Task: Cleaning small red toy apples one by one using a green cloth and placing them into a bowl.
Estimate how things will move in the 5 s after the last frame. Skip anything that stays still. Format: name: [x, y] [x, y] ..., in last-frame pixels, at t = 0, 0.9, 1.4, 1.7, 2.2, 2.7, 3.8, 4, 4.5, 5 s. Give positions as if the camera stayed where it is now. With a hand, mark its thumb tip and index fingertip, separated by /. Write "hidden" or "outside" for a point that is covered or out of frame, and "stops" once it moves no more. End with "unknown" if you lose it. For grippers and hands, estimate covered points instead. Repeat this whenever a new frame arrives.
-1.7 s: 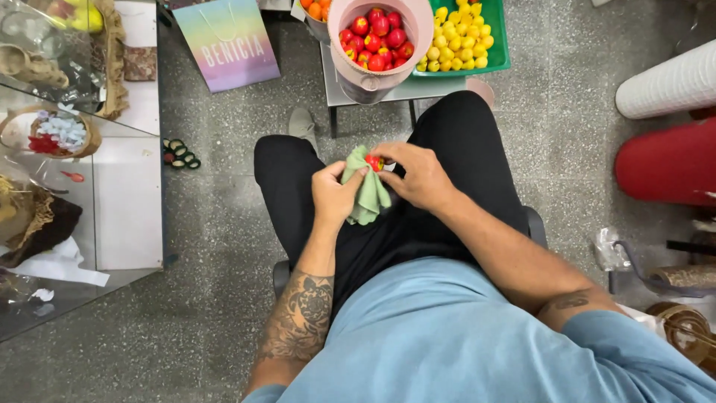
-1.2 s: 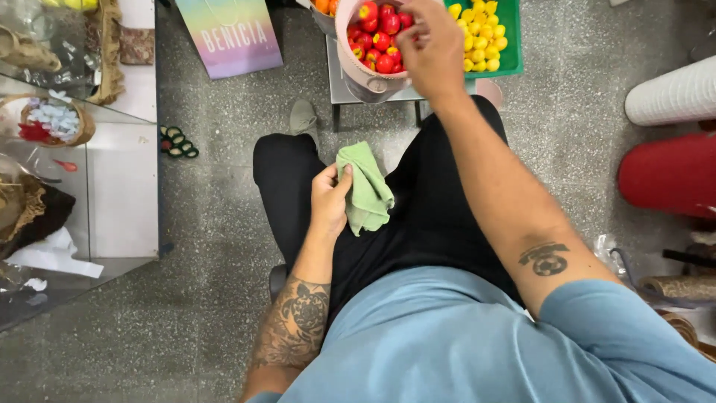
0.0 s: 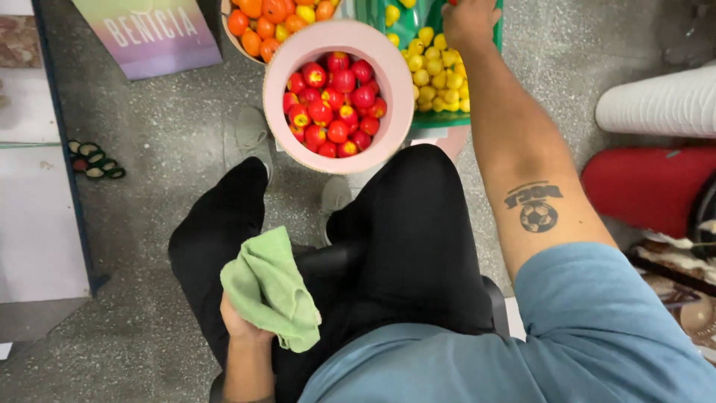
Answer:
green cloth: [272, 288] [297, 285] [305, 276] [308, 295] [301, 277] [297, 281] [304, 272] [311, 270] [324, 288] [343, 292]
small red toy apple: [452, 2] [384, 249] [348, 304] [303, 332] [292, 260] [286, 265] [294, 255] [301, 253] [336, 274] [362, 271]
left hand: [257, 239]/[267, 228] [264, 277]/[277, 270] [278, 261]/[283, 261] [280, 274]/[289, 270] [285, 260]/[287, 246] [276, 266]/[280, 264] [284, 256]/[286, 255] [290, 258]/[293, 252] [330, 275]/[329, 256] [355, 275]/[359, 259]
right hand: [450, 4]/outside [375, 266]/[378, 232] [342, 325]/[341, 286] [306, 348]/[297, 319] [289, 354]/[273, 299] unknown

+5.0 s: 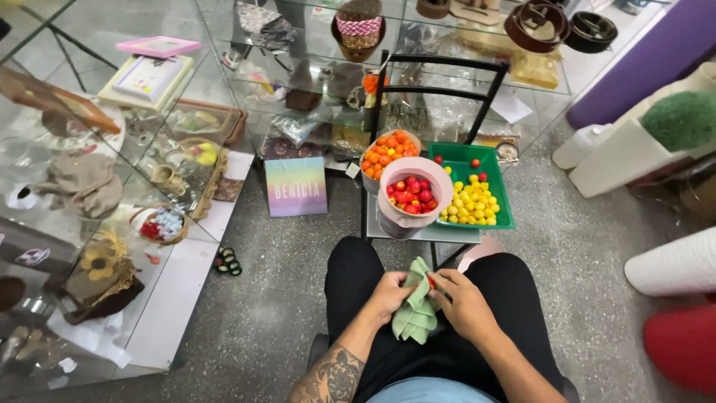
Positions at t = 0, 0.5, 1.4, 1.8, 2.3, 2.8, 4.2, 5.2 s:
green cloth: [415, 305] [415, 308] [417, 303] [417, 304] [417, 306] [414, 309] [400, 313] [392, 328]
small red toy apple: [431, 282] [433, 287] [431, 284] [432, 287] [430, 288] [429, 290] [420, 291] [400, 293]
left hand: [426, 282]/[427, 281] [427, 289]/[429, 285] [427, 288]/[424, 281] [425, 290]/[423, 282] [424, 289]/[422, 280] [426, 290]/[424, 286] [416, 293]/[411, 294] [395, 304]/[395, 305]
right hand: [431, 292]/[428, 274] [431, 297]/[424, 280] [433, 294]/[425, 272] [432, 297]/[426, 276] [432, 300]/[424, 276] [427, 300]/[422, 274] [418, 302]/[415, 277] [402, 289]/[393, 275]

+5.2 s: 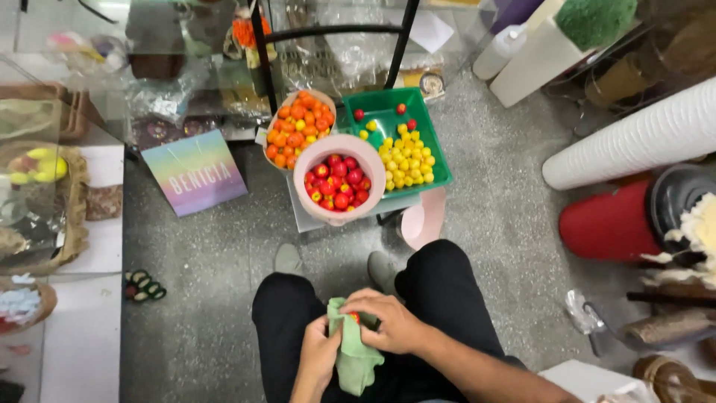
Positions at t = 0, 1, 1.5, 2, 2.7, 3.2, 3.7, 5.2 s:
green cloth: [354, 349] outside [352, 363] [354, 353] [359, 333] [359, 313] [352, 316] [346, 312]
small red toy apple: [354, 318] [367, 387] [365, 346] [369, 336] [372, 311] [371, 301] [365, 302] [358, 297]
left hand: [351, 322]/[351, 320] [356, 380]/[360, 374] [354, 339]/[356, 329] [362, 324]/[361, 323] [369, 304]/[366, 302] [359, 278]/[363, 296] [360, 294]/[358, 293] [353, 290]/[351, 290]
right hand: [355, 326]/[341, 313] outside [360, 371]/[354, 355] [365, 358]/[360, 340] [372, 325]/[362, 307] [368, 321]/[362, 300] [364, 316]/[358, 302] [355, 311]/[351, 291]

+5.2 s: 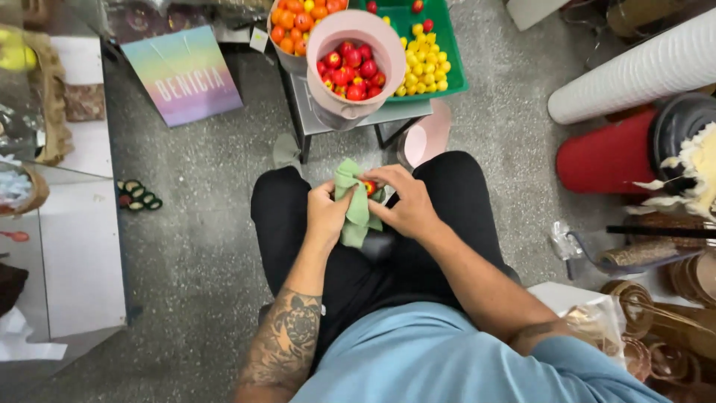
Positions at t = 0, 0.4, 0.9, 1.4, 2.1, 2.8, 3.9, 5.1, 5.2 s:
green cloth: [355, 205] [352, 200] [351, 205] [346, 196] [343, 213] [325, 227] [320, 231] [359, 214] [358, 214]
small red toy apple: [369, 187] [361, 183] [363, 183] [352, 170] hidden hidden hidden hidden hidden
small red toy apple: [427, 26] hidden hidden hidden hidden [426, 36] hidden [371, 200] [374, 195]
left hand: [363, 183]/[360, 184] [359, 185]/[354, 181] [352, 182]/[351, 185] [343, 176]/[341, 178] [328, 194]/[336, 190] [312, 220]/[316, 215] [302, 225]/[305, 218] [367, 195]/[358, 193] [367, 196]/[358, 193]
right hand: [368, 197]/[365, 174] [363, 193]/[364, 165] [368, 185]/[354, 160] [357, 175]/[351, 152] [431, 34]/[430, 31] [438, 41]/[432, 37] unknown

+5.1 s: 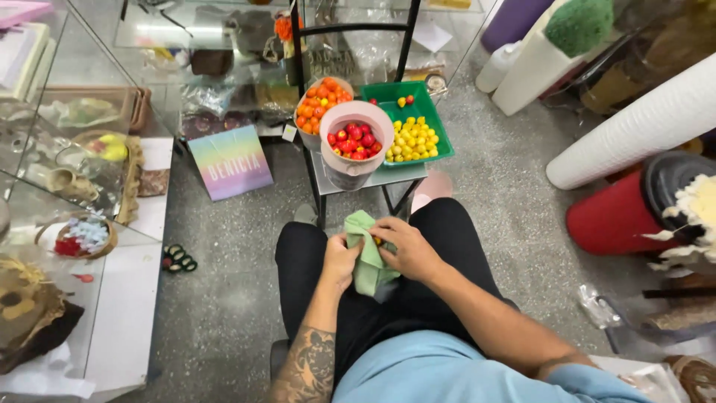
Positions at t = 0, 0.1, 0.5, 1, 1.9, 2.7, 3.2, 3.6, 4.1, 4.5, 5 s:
green cloth: [368, 254] [367, 255] [369, 243] [385, 247] [383, 249] [384, 252] [381, 253] [377, 252] [374, 248] stops
small red toy apple: [378, 240] [380, 236] [381, 230] [402, 233] [400, 234] [397, 235] [393, 233] [391, 234] [386, 229] [388, 232] [386, 235]
left hand: [374, 237]/[367, 236] [375, 237]/[368, 236] [376, 230]/[370, 228] [394, 232]/[388, 229] [392, 236]/[387, 231] [394, 238]/[388, 234] [390, 237]/[385, 232] [388, 236]/[384, 231] [384, 234]/[375, 229] [385, 233]/[378, 232] [378, 231]/[373, 227]
right hand: [378, 246]/[369, 231] [381, 245]/[372, 227] [382, 239]/[375, 221] [403, 238]/[400, 218] [403, 238]/[399, 220] [397, 236]/[394, 223] [393, 235]/[387, 217] [391, 235]/[382, 220] stops

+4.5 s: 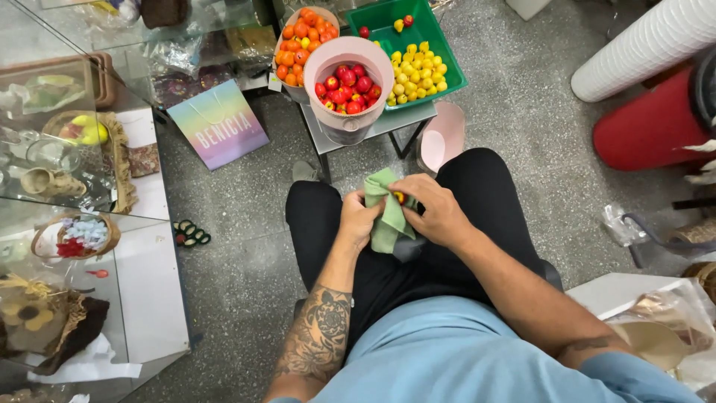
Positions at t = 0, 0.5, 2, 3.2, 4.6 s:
left hand: [395, 196]/[387, 194] [386, 194]/[381, 189] [394, 196]/[387, 191] [395, 197]/[390, 201] [369, 194]/[380, 191]

